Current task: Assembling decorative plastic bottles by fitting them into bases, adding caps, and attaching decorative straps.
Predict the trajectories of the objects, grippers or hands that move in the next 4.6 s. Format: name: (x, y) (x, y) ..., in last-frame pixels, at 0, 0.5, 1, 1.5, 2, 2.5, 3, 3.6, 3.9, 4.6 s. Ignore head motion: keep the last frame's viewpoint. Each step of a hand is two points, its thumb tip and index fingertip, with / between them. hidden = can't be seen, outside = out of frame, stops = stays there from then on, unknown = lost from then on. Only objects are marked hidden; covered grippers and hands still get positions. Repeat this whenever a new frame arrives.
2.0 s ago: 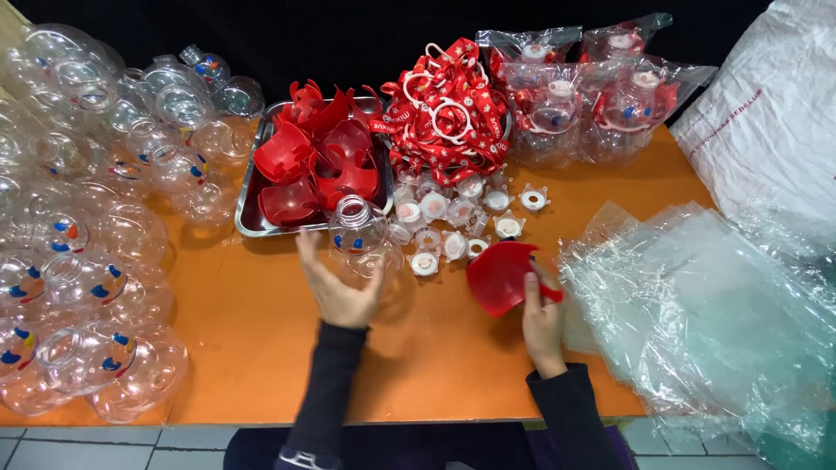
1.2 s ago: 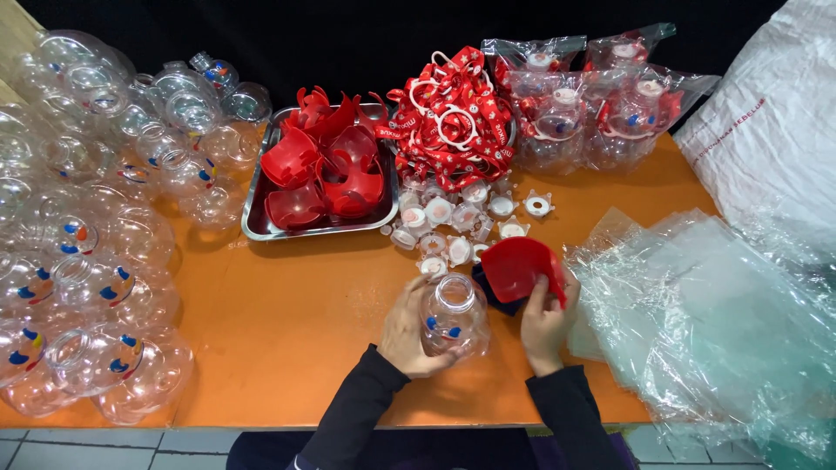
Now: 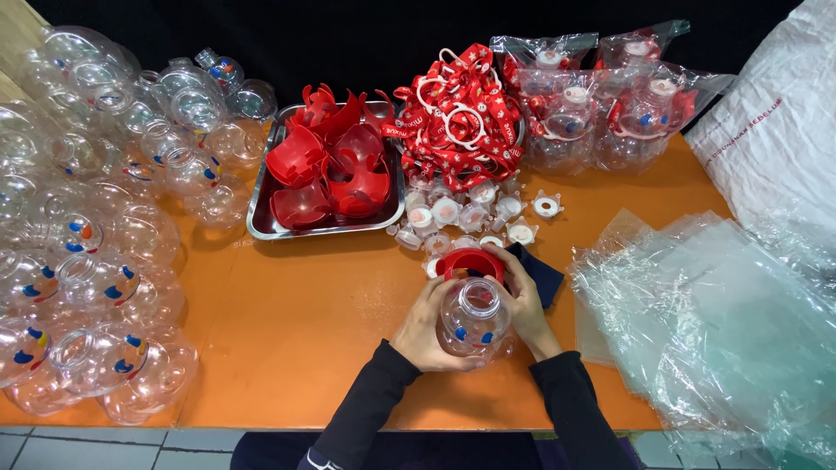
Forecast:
left hand: (484, 366)/(465, 279) (493, 358)/(466, 282) (491, 353)/(461, 290) (493, 353)/(464, 278) (487, 359)/(464, 261) (486, 351)/(470, 273) (482, 357)/(462, 283) (483, 352)/(457, 295) stops

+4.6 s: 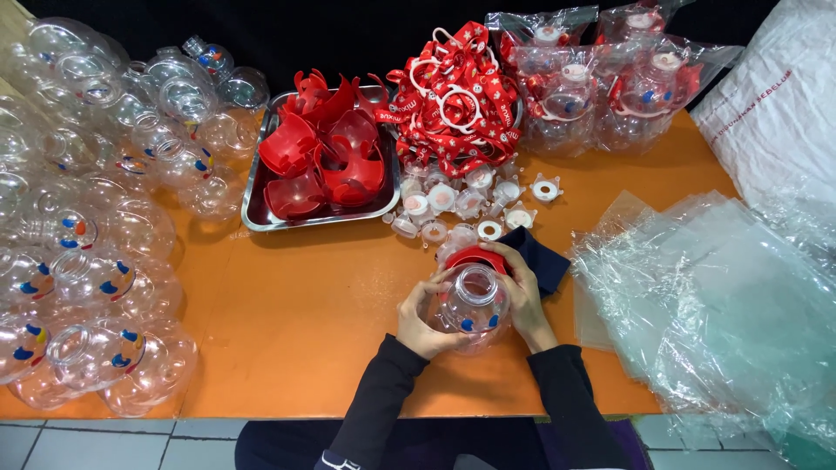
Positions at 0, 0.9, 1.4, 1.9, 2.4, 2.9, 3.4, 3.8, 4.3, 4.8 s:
clear plastic bottle with printed face: (474, 304) (472, 303) (469, 296) (469, 296) (469, 296) (458, 288) stops
red plastic bottle base: (475, 264) (473, 269) (469, 292) (469, 296) (468, 296) (457, 291) stops
white and clear crown-shaped cap: hidden hidden hidden hidden hidden hidden hidden hidden (506, 217) (513, 237)
left hand: (479, 338)/(451, 289) (478, 337)/(449, 293) (486, 334)/(447, 270) (482, 333)/(446, 280) (485, 342)/(432, 276) (480, 327)/(425, 267) (478, 327)/(426, 270) (481, 325)/(426, 270) (478, 330)/(417, 269) (469, 296)/(423, 244)
right hand: (492, 273)/(480, 249) (491, 281)/(475, 250) (514, 268)/(475, 259) (527, 266)/(470, 265) (529, 266)/(476, 264) (504, 270)/(475, 267) (506, 248)/(517, 238) (475, 214)/(484, 195) (521, 208)/(521, 212) (524, 222)/(509, 211)

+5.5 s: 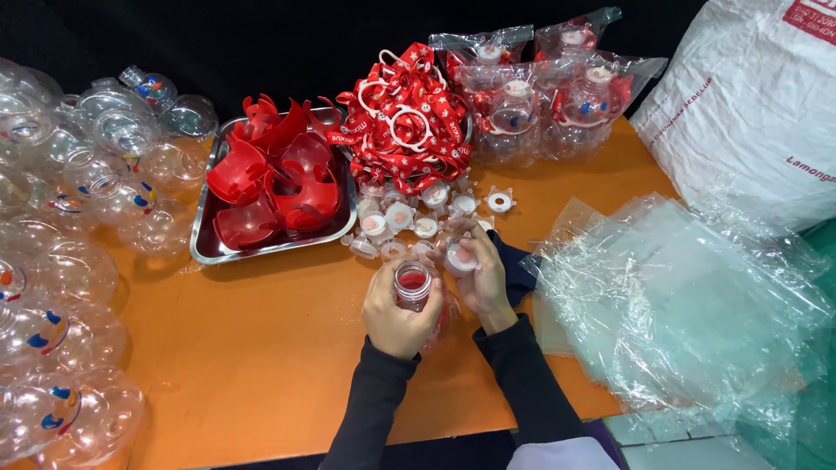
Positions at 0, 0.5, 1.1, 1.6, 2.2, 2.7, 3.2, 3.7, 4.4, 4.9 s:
white and clear crown-shaped cap: (461, 256) (430, 249) (408, 274) stops
left hand: (438, 280)/(415, 264) (440, 283)/(415, 268) (448, 287)/(398, 257) (445, 282)/(411, 271) (446, 289)/(405, 266) (440, 290)/(403, 273) (447, 284)/(406, 272) (441, 288)/(394, 263) (447, 296)/(393, 258) (451, 299)/(402, 262)
right hand: (461, 241)/(451, 223) (423, 254)/(425, 220) (404, 299)/(399, 275) (411, 293)/(406, 280) (416, 297)/(412, 275) (400, 299)/(414, 276) (379, 311)/(390, 232) (391, 292)/(374, 266) (388, 290)/(382, 261) (397, 301)/(371, 278)

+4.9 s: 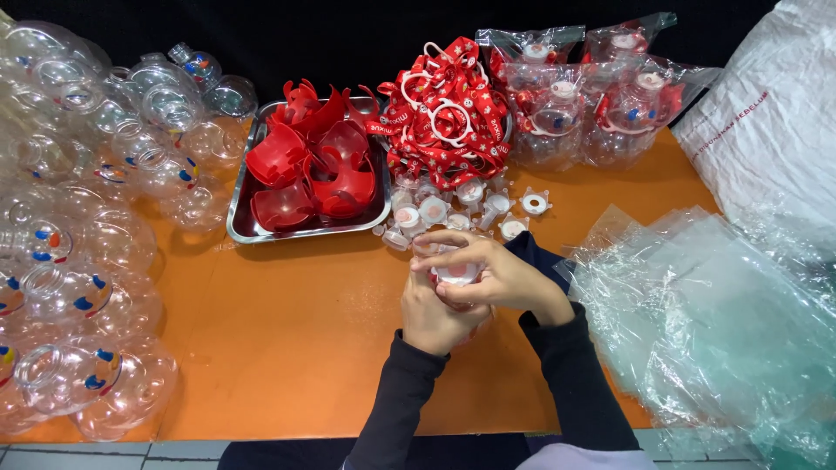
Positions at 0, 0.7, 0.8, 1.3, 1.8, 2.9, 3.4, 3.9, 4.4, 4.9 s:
left hand: (484, 296)/(438, 254) (490, 298)/(453, 272) (484, 294)/(449, 271) (485, 297)/(449, 268) (479, 291)/(444, 267) (476, 293)/(439, 270) (482, 293)/(439, 269) (460, 285)/(437, 273) (475, 292)/(441, 272) (485, 298)/(441, 271)
right hand: (437, 292)/(413, 268) (448, 296)/(418, 287) (450, 295)/(418, 287) (435, 286)/(415, 265) (413, 297)/(439, 215) (437, 278)/(433, 259) (437, 285)/(429, 262) (429, 273)/(442, 248) (452, 292)/(445, 257) (436, 288)/(462, 255)

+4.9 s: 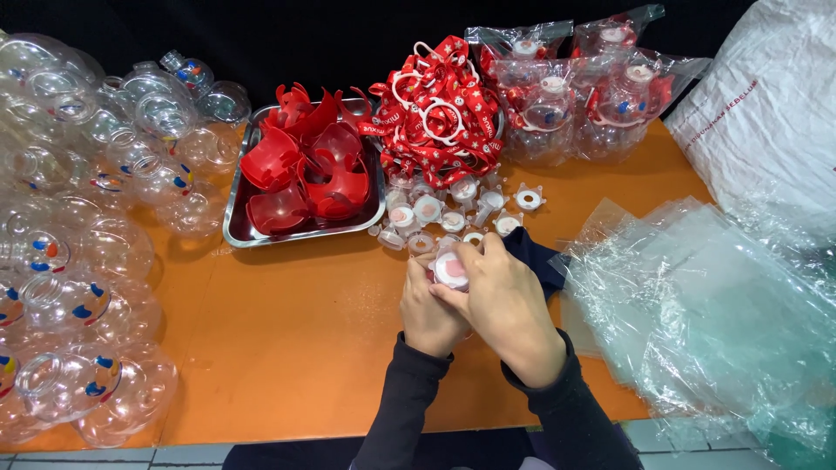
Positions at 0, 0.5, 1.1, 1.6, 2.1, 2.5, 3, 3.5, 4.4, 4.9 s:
left hand: (482, 295)/(438, 269) (480, 291)/(435, 260) (440, 274)/(431, 267) (476, 292)/(434, 266) (467, 289)/(426, 263) (471, 289)/(425, 258) (474, 289)/(431, 259) (478, 285)/(435, 257) (472, 286)/(438, 266) (476, 286)/(436, 259)
right hand: (432, 286)/(457, 252) (425, 282)/(412, 247) (419, 265)/(440, 234) (427, 276)/(418, 245) (423, 253)/(442, 242) (430, 267)/(417, 223) (420, 265)/(412, 240) (418, 275)/(431, 228) (426, 269)/(440, 245) (421, 269)/(416, 245)

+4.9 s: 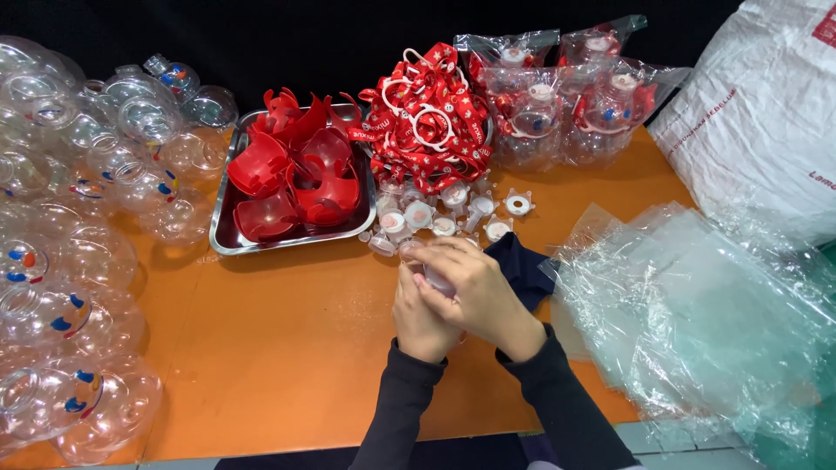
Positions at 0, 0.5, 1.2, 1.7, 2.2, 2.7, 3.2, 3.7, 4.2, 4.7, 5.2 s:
clear plastic bottle with printed face: hidden hidden (444, 301) (372, 268) (351, 265) (350, 274) stops
red plastic bottle base: hidden hidden hidden (374, 275) (357, 270) (351, 276) stops
white and clear crown-shaped cap: (439, 274) (437, 273) (442, 279) (364, 237) (339, 232) (334, 241) stops
left hand: (468, 292)/(426, 265) (465, 295)/(427, 268) (473, 299)/(428, 266) (392, 242)/(356, 230) (369, 236)/(330, 226) (395, 252)/(332, 235) (453, 210)/(447, 181) (444, 194)/(440, 189) (453, 196)/(441, 169) (446, 202)/(437, 196) (472, 171)/(465, 170)
right hand: (412, 277)/(407, 253) (417, 266)/(418, 244) (507, 212)/(481, 192) (477, 234)/(482, 226) (476, 236)/(479, 229) (476, 234)/(481, 225) (479, 232)/(484, 219) (478, 232)/(483, 221) (478, 233)/(481, 222) (478, 232)/(480, 222) (485, 228)/(501, 207)

